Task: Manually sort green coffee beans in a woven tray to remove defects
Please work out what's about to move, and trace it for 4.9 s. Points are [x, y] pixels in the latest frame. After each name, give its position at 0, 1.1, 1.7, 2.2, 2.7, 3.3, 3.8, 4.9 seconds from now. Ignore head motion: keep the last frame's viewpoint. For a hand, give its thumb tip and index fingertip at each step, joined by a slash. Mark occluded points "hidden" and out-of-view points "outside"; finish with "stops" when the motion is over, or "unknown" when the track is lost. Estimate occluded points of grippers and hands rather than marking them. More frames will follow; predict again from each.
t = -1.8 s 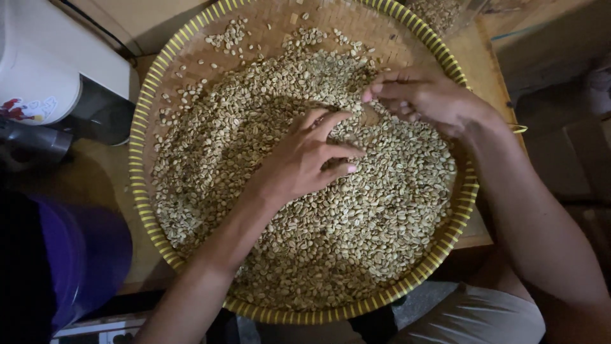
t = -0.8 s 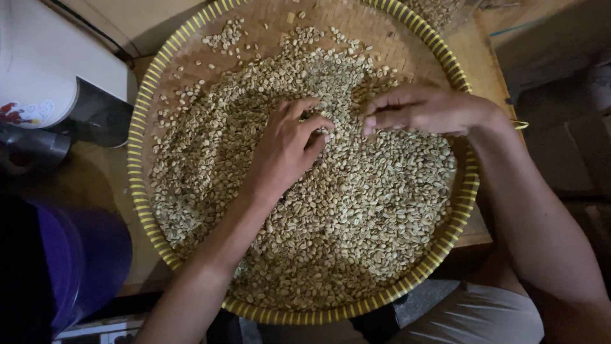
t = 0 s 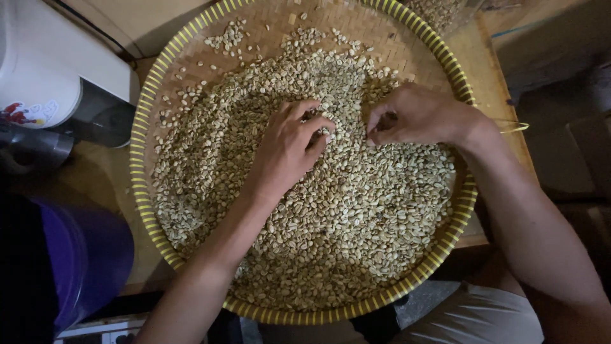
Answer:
small handful of defective coffee beans: hidden [434, 65] [555, 36] hidden hidden hidden hidden hidden
left hand: [326, 139]/[333, 130] [328, 138]/[338, 127] [334, 141]/[341, 128] [336, 144]/[340, 130] [331, 143]/[336, 129] [329, 141]/[333, 128] [309, 133]/[337, 118] [324, 140]/[337, 126]
right hand: [370, 146]/[366, 134] [444, 24]/[426, 10] outside outside outside outside [391, 107]/[379, 98] [377, 110]/[368, 97]

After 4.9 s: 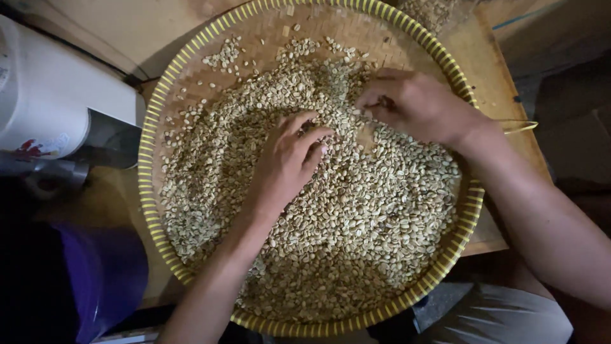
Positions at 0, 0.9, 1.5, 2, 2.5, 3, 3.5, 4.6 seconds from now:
left hand: [319, 150]/[331, 135] [323, 152]/[331, 136] [328, 154]/[343, 136] [329, 157]/[341, 144] [330, 163]/[355, 150] [331, 156]/[342, 143] [324, 151]/[325, 138] [325, 151]/[329, 141]
right hand: [369, 116]/[360, 103] [378, 161]/[363, 131] [356, 129]/[357, 132] [363, 160]/[351, 154] [375, 112]/[383, 107] [402, 60]/[392, 86] [371, 111]/[373, 110] [391, 123]/[390, 113]

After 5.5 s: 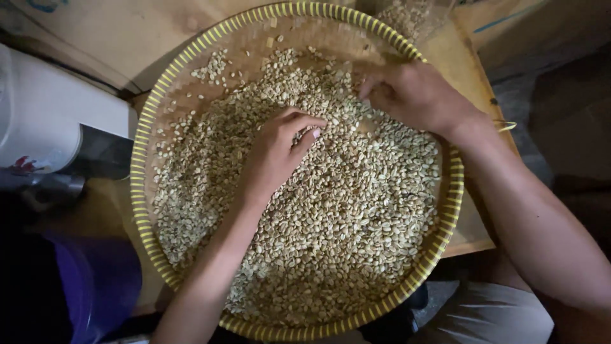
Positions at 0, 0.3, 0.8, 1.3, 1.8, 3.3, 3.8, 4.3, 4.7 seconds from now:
pile of green coffee beans: [297, 193] [297, 193] [297, 193] [297, 193] [303, 188] [285, 194] [300, 183] [296, 185] [281, 201]
left hand: [315, 136]/[324, 128] [309, 138]/[317, 129] [301, 135]/[309, 127] [260, 129]/[277, 118] [204, 147]/[201, 118] [218, 197]/[211, 165] [340, 161]/[316, 116] [215, 180]/[224, 161] [256, 209]/[235, 172]
right hand: [365, 99]/[358, 94] [362, 132]/[350, 127] [353, 143]/[331, 133] [361, 125]/[336, 124] [362, 111]/[339, 109] [325, 128]/[330, 123] [336, 105]/[342, 104] [329, 149]/[329, 150] [347, 144]/[350, 142]

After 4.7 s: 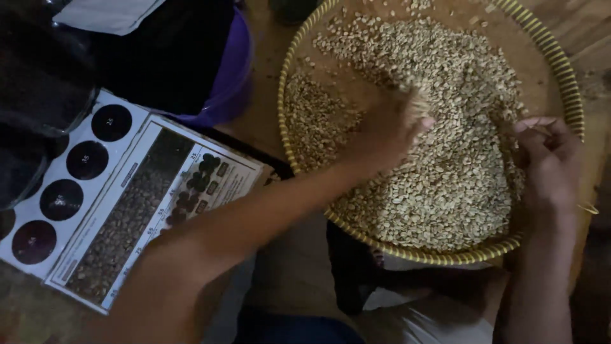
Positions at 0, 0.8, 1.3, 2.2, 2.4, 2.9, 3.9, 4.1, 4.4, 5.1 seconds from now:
left hand: [430, 116]/[418, 82] [427, 126]/[433, 99] [406, 119]/[415, 92] [396, 98]/[398, 93] [393, 99]/[398, 92] [384, 98]/[389, 91] [378, 99]/[387, 88] [380, 98]/[387, 89] [393, 99]/[391, 90] [392, 87]/[394, 81]
right hand: [516, 127]/[522, 126] [502, 138]/[510, 136] [450, 108]/[432, 107] [422, 143]/[417, 134] [442, 115]/[438, 105] [416, 106]/[417, 102] [397, 113]/[391, 105] [394, 115]/[391, 109] [413, 110]/[405, 108] [399, 145]/[401, 131]

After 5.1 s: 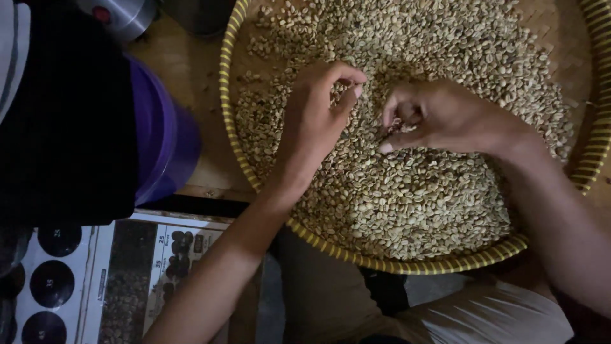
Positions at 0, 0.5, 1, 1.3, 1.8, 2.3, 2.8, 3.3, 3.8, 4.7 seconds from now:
left hand: [358, 87]/[358, 79] [358, 93]/[357, 85] [369, 102]/[365, 95] [369, 125]/[369, 115] [354, 99]/[361, 93] [350, 98]/[354, 87] [357, 96]/[357, 90] [375, 103]/[368, 99] [360, 97]/[366, 83] [346, 91]/[352, 85]
right hand: [389, 152]/[387, 132] [367, 160]/[354, 149] [399, 105]/[388, 108] [426, 79]/[439, 91] [400, 140]/[399, 122] [377, 131]/[371, 126] [367, 131]/[357, 126] [400, 90]/[389, 95] [412, 94]/[399, 97] [402, 88]/[395, 78]

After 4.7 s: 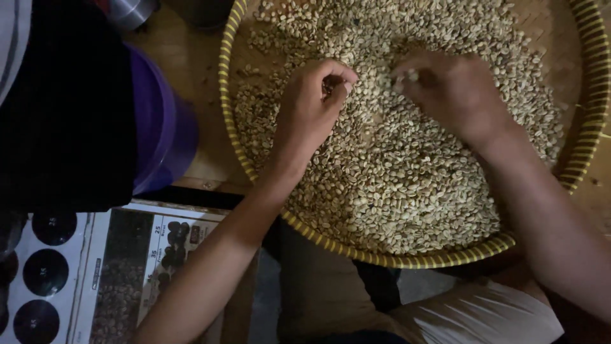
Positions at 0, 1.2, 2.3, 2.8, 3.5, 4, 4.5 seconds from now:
left hand: [345, 86]/[351, 80] [359, 104]/[353, 90] [331, 87]/[346, 75] [335, 88]/[350, 77] [344, 97]/[351, 88] [372, 108]/[367, 87] [378, 100]/[371, 88]
right hand: [400, 84]/[393, 74] [382, 124]/[374, 113] [377, 127]/[358, 122] [398, 91]/[381, 85] [427, 82]/[411, 72] [410, 102]/[406, 93] [412, 94]/[419, 83]

